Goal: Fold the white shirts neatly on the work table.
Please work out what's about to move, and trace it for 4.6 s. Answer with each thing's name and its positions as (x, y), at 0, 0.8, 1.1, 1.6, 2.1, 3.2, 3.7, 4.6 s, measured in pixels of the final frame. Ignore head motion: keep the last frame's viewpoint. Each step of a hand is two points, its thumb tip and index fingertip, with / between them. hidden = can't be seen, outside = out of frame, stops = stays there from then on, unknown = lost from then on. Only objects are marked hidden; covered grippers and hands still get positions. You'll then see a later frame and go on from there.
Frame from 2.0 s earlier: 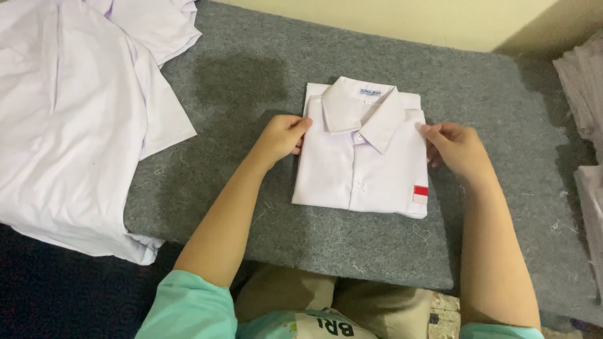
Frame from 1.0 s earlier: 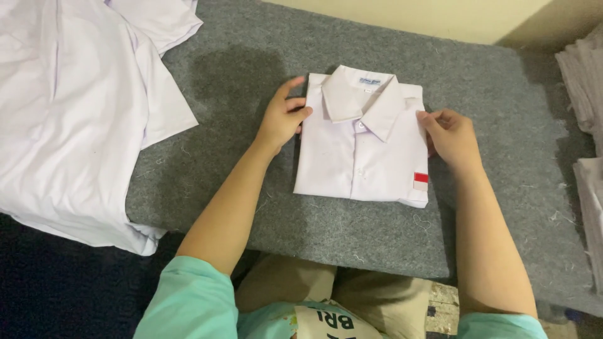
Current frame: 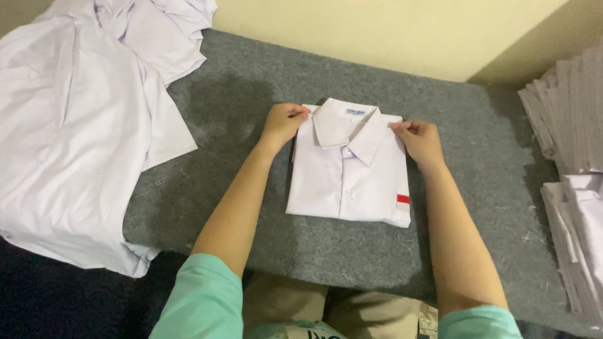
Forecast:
left hand: (306, 113)/(307, 109) (305, 122)/(298, 122) (303, 126)/(299, 125) (304, 116)/(303, 110) (360, 141)/(361, 121) (384, 229)/(394, 171) (375, 220)/(392, 169) (347, 143)/(337, 115)
right hand: (396, 128)/(395, 131) (404, 137)/(404, 143) (404, 140)/(403, 142) (405, 131)/(403, 132) (429, 132)/(427, 147) (396, 227)/(427, 210) (355, 222)/(386, 196) (352, 136)/(378, 121)

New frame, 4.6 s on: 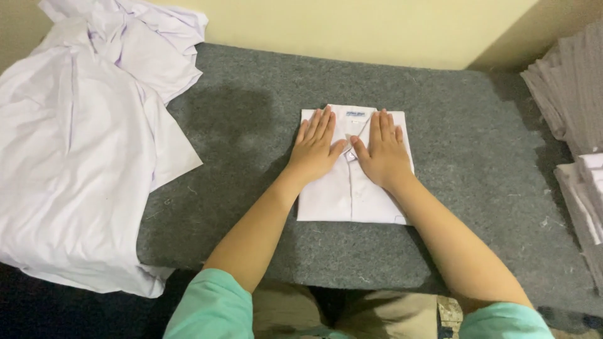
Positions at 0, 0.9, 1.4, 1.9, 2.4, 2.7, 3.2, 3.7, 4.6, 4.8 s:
left hand: (345, 144)/(334, 116) (348, 146)/(331, 116) (346, 146)/(330, 116) (336, 135)/(331, 116) (349, 144)/(340, 117) (327, 126)/(317, 111) (307, 124)/(305, 122) (303, 118)/(302, 115) (305, 125)/(306, 122) (304, 126)/(305, 123)
right hand: (351, 136)/(375, 118) (352, 141)/(374, 121) (349, 140)/(369, 122) (352, 139)/(372, 123) (355, 137)/(369, 118) (387, 115)/(391, 109) (405, 128)/(405, 125) (410, 121)/(410, 118) (311, 204)/(318, 163) (303, 247)/(308, 196)

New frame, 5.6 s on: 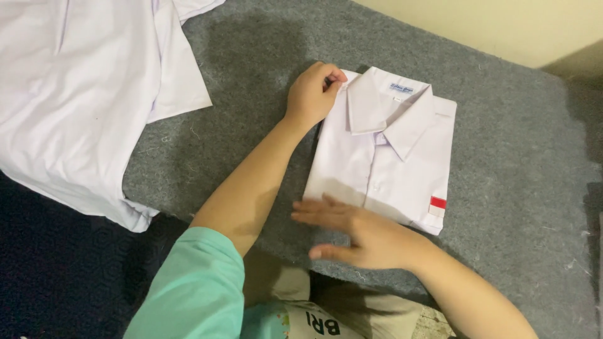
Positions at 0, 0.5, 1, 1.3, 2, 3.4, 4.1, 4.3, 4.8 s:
left hand: (337, 82)/(343, 83) (346, 87)/(347, 86) (350, 83)/(351, 80) (358, 96)/(352, 83) (381, 151)/(386, 128) (386, 149)/(385, 129) (384, 149)/(383, 129) (385, 150)/(383, 129) (377, 119)/(383, 107)
right hand: (312, 257)/(290, 217) (330, 232)/(316, 220) (451, 117)/(447, 116) (451, 116)/(449, 117) (372, 201)/(386, 197) (377, 208)/(358, 202) (378, 230)/(356, 198) (363, 263)/(339, 253) (317, 221)/(305, 185)

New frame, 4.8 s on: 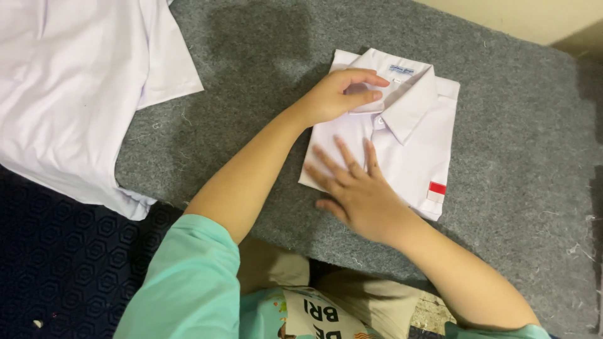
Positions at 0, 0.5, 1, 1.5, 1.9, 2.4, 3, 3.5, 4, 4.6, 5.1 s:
left hand: (380, 98)/(386, 85) (376, 96)/(381, 88) (415, 144)/(423, 117) (410, 131)/(419, 103) (397, 119)/(416, 102) (409, 109)/(411, 76) (435, 75)/(418, 86) (436, 75)/(421, 81) stops
right hand: (318, 203)/(306, 167) (305, 231)/(310, 171) (389, 186)/(397, 145) (386, 212)/(400, 158) (409, 197)/(392, 163) (421, 146)/(422, 121) (446, 122)/(459, 103) (435, 131)/(440, 101) (439, 130)/(442, 102) (442, 124)/(444, 100) (430, 132)/(458, 98)

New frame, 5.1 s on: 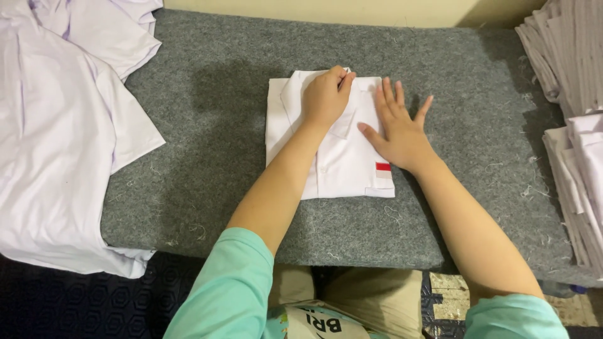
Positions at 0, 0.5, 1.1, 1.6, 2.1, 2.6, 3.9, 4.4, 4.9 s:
folded white collared shirt with red flag patch: (329, 136) (329, 135) (321, 133) (324, 134) (323, 137) (320, 144) (326, 141) stops
left hand: (352, 76)/(346, 84) (353, 75)/(345, 78) (294, 108)/(288, 86) (289, 129)/(274, 101) (325, 182)/(326, 153) (355, 221)/(370, 191) (267, 118)/(265, 113) (268, 114)/(266, 110) (271, 112)/(265, 107)
right hand: (361, 123)/(377, 88) (354, 132)/(360, 103) (337, 135)/(337, 104) (352, 121)/(368, 100) (340, 178)/(349, 153) (362, 216)/(367, 184) (375, 121)/(379, 116) (375, 116)/(378, 122) (380, 118)/(381, 118)

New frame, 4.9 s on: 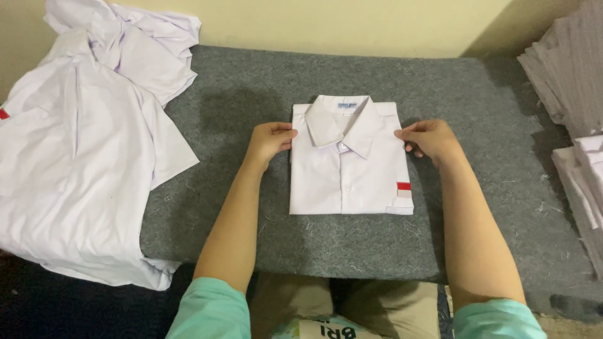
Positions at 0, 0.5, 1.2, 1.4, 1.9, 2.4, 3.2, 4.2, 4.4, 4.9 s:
folded white collared shirt with red flag patch: (350, 156) (351, 155) (352, 157) (352, 157) (349, 158) (345, 159) (333, 157) (333, 203) stops
left hand: (299, 131)/(291, 127) (296, 120)/(294, 120) (298, 117)/(296, 118) (298, 118)/(295, 118) (298, 154)/(293, 152) (294, 163)/(290, 158) (278, 207)/(271, 189) (339, 231)/(319, 192) (342, 237)/(323, 196) (337, 222)/(321, 191)
right hand: (403, 137)/(403, 137) (402, 124)/(401, 124) (400, 119)/(399, 118) (399, 119)/(399, 117) (405, 142)/(403, 144) (399, 151)/(401, 152) (398, 204)/(397, 208) (353, 221)/(371, 194) (349, 222)/(369, 196) (337, 217)/(347, 183)

